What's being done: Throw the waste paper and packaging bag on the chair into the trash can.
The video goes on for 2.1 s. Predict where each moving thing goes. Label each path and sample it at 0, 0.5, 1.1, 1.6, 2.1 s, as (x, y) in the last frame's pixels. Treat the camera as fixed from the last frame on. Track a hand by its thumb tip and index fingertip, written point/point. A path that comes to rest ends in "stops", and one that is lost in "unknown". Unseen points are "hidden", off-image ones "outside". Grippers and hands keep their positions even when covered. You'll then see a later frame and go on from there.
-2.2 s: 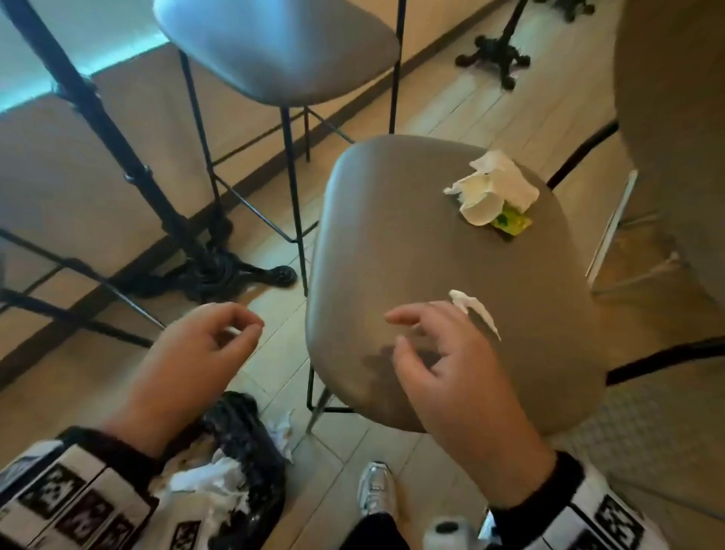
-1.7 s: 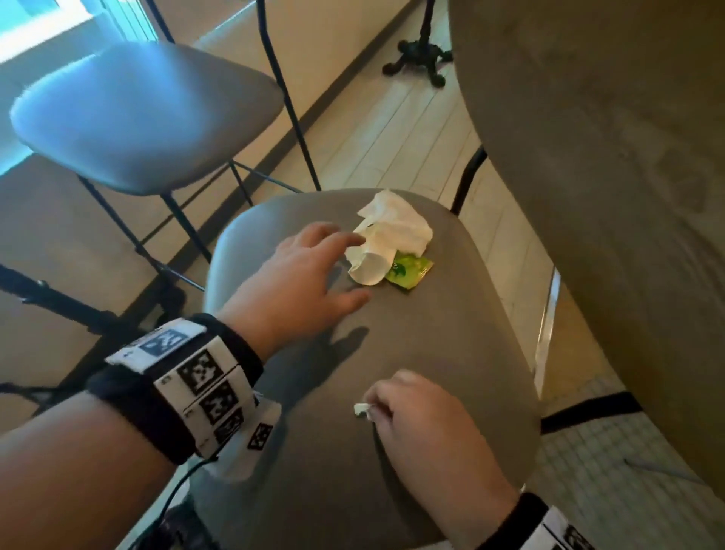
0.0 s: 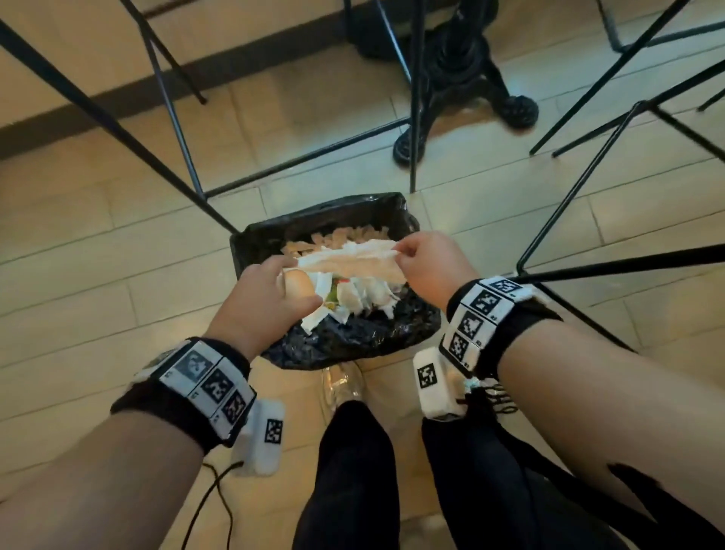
crumpled white paper wad: (312, 286) (327, 290) stops
left hand: (323, 300)/(301, 263) (303, 313)/(305, 303) unknown
right hand: (400, 252)/(391, 250) (413, 284)/(406, 268) unknown

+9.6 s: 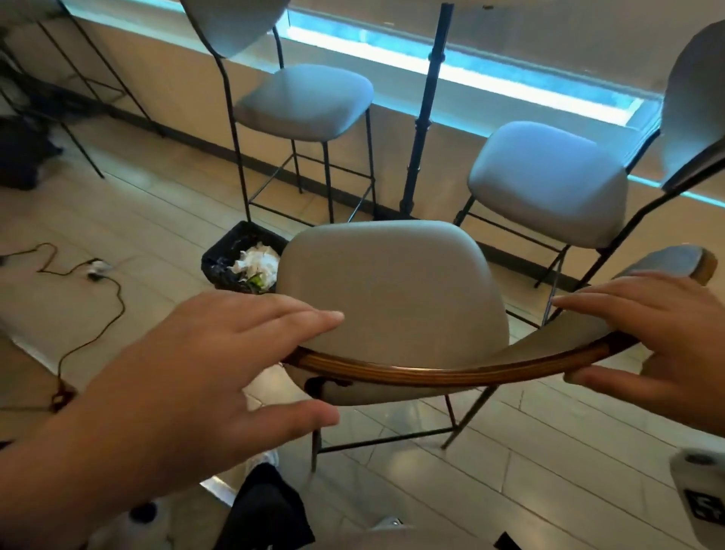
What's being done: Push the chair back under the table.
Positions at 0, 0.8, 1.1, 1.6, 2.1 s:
grey chair with wood-edged backrest: (380, 302) (369, 267) (309, 208) (278, 167) (293, 156)

